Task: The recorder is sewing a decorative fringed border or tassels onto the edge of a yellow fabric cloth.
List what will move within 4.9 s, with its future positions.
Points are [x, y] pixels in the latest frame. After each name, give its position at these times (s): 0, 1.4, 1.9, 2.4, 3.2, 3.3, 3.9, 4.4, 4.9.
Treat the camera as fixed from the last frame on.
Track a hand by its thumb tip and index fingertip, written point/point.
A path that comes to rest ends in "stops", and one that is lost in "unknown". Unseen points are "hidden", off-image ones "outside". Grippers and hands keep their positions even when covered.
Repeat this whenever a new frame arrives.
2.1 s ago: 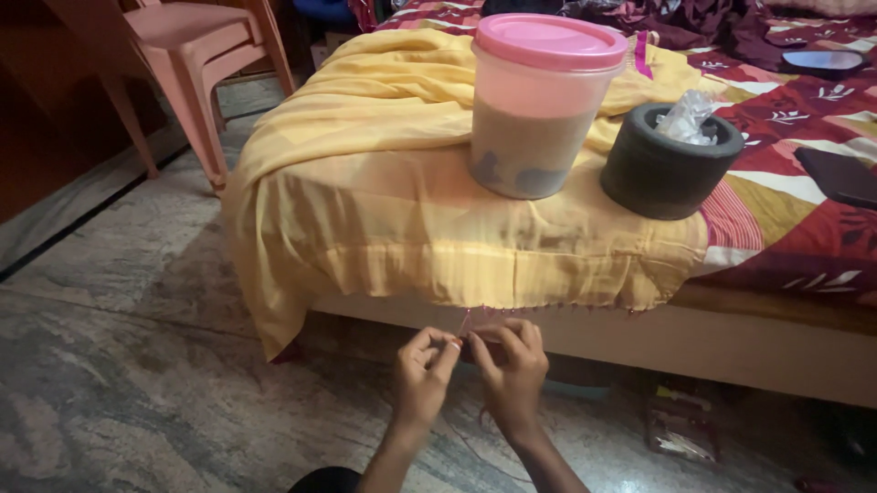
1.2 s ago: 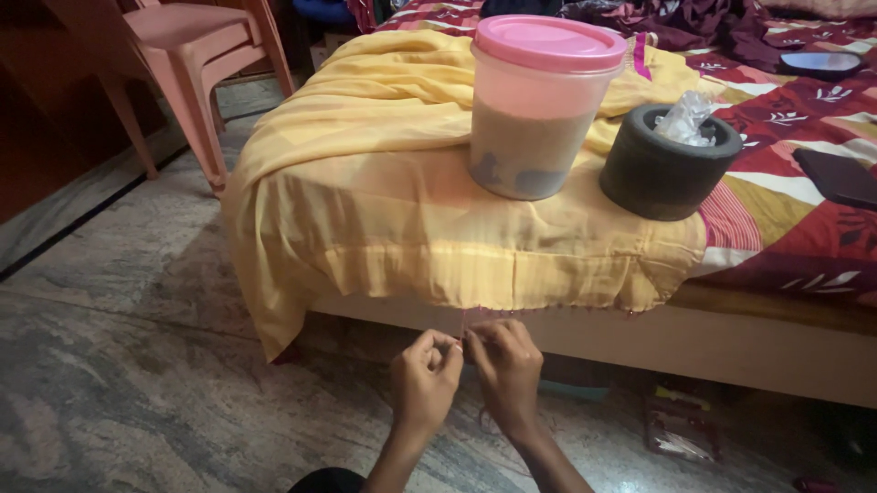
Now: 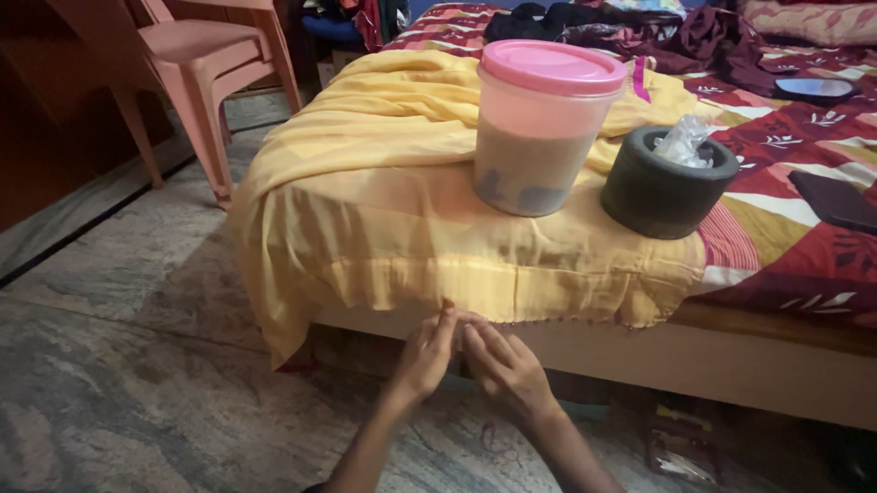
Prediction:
pink thread with needle: [458, 318] [465, 345] [450, 343] [470, 339] [486, 325] [487, 326] [478, 324] [467, 341] [463, 340]
left hand: [448, 305]/[476, 320] [445, 348]/[449, 343] [441, 344]/[437, 341] [461, 336]/[464, 340] [478, 328]/[476, 330] [479, 332]/[479, 327] [474, 323]/[473, 320] [451, 350]/[447, 344] [446, 348]/[442, 348]
right hand: [478, 355]/[470, 337] [474, 345]/[471, 342] [483, 341]/[473, 340] [478, 344]/[484, 340] [493, 329]/[491, 331] [494, 326]/[488, 332] [487, 334]/[485, 324] [480, 340]/[476, 338] [483, 344]/[482, 342]

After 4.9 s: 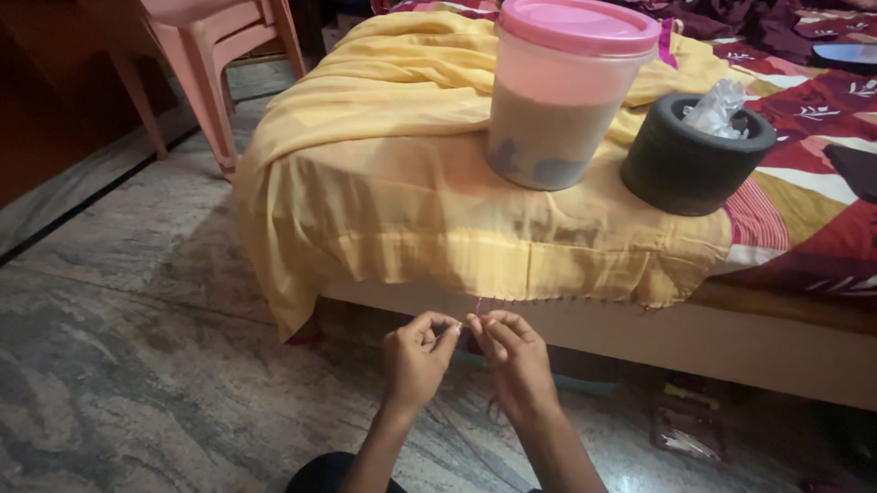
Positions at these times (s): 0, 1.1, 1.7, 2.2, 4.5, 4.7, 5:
left hand: [455, 326]/[451, 326] [455, 310]/[460, 309] [467, 311]/[469, 313] [470, 314]/[473, 313] [472, 323]/[475, 327] stops

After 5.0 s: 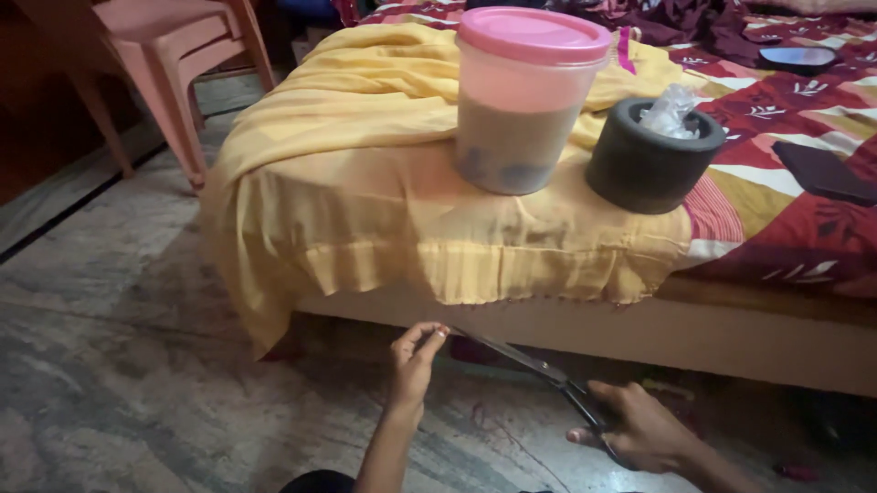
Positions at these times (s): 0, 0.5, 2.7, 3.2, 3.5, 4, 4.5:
yellow fabric cloth: [397, 189] [397, 189] [397, 189] [383, 197] [387, 209] stops
pink thread with needle: [447, 329] [438, 327] [499, 428] [499, 428] [499, 428] [556, 459] outside
left hand: [442, 332]/[446, 331] [435, 333]/[441, 333] [449, 317]/[442, 314] [444, 317]/[444, 316] [436, 351]/[435, 348] [340, 414]/[337, 412] [308, 428]/[309, 432]
right hand: [569, 439]/[598, 424] [554, 425]/[580, 415] unknown

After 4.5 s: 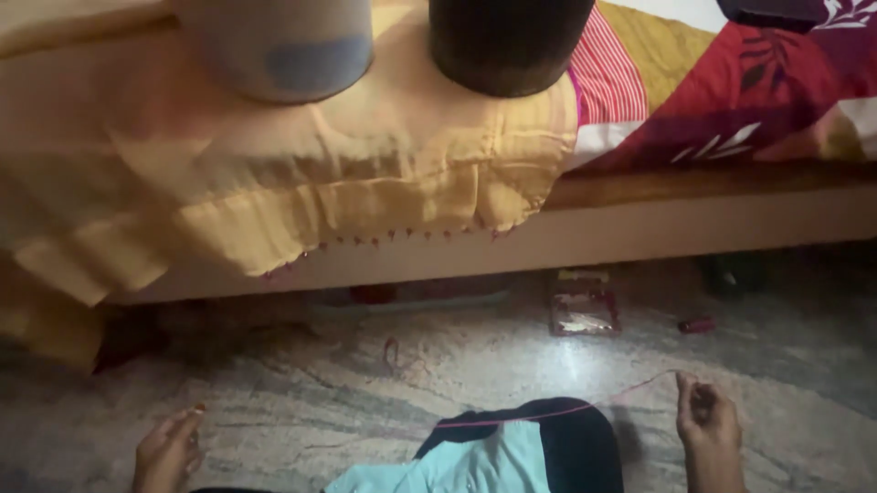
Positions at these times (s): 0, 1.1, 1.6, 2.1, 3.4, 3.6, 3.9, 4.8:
pink thread with needle: [514, 419] [372, 335] [372, 351] [374, 431] outside outside outside [284, 358]
left hand: [196, 410]/[202, 411] [228, 415]/[228, 412] [367, 381]/[364, 366] [391, 419]/[391, 402] [330, 454]/[345, 437] [329, 454]/[340, 436] [344, 445]/[347, 431] [256, 319]/[267, 314]
right hand: [700, 378]/[692, 373] [532, 341]/[534, 343] unknown

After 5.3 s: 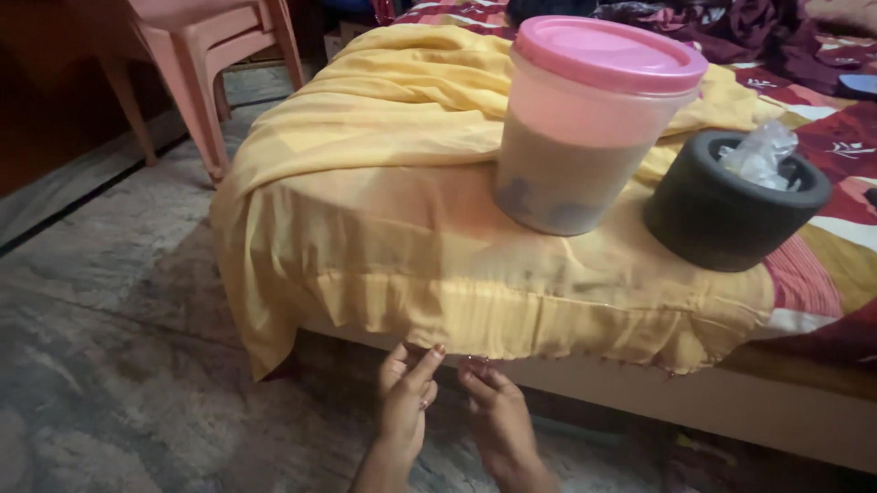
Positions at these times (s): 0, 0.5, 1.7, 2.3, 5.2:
pink thread with needle: [466, 360] [452, 364] [458, 364] [458, 366] [529, 405]
left hand: [438, 349]/[434, 346] [435, 352]/[425, 334] [445, 355]/[430, 333] [449, 357]/[436, 338] [471, 366]/[480, 359]

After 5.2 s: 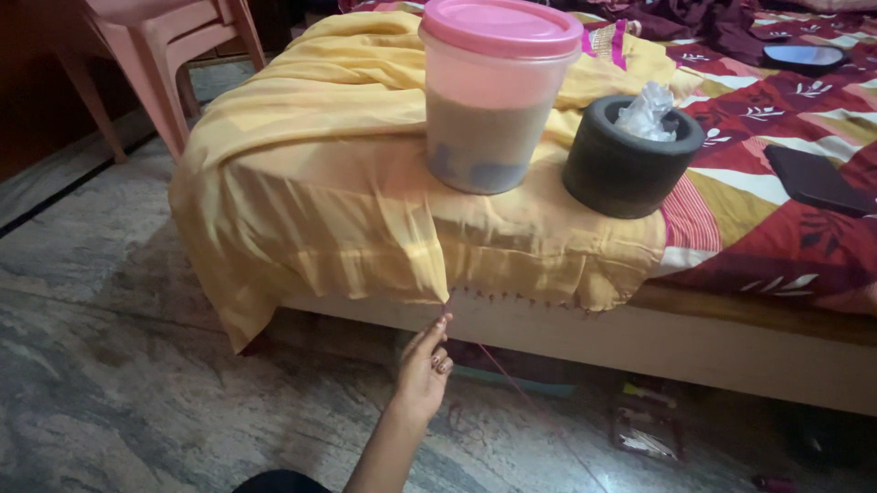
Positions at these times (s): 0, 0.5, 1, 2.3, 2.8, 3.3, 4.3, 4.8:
yellow fabric cloth: [373, 189] [374, 188] [381, 185] [381, 185] [385, 195] [379, 182] [393, 184] [392, 186]
pink thread with needle: [491, 357] [490, 358] [441, 338] [439, 382] [480, 358] [447, 330] [446, 330] [449, 317]
left hand: [437, 325]/[446, 319] [435, 328]/[439, 322] [430, 347]/[435, 340] [427, 390]/[432, 386] [455, 328]/[459, 327] [439, 335]/[445, 334] [436, 334]/[442, 339] [441, 320]/[444, 323]

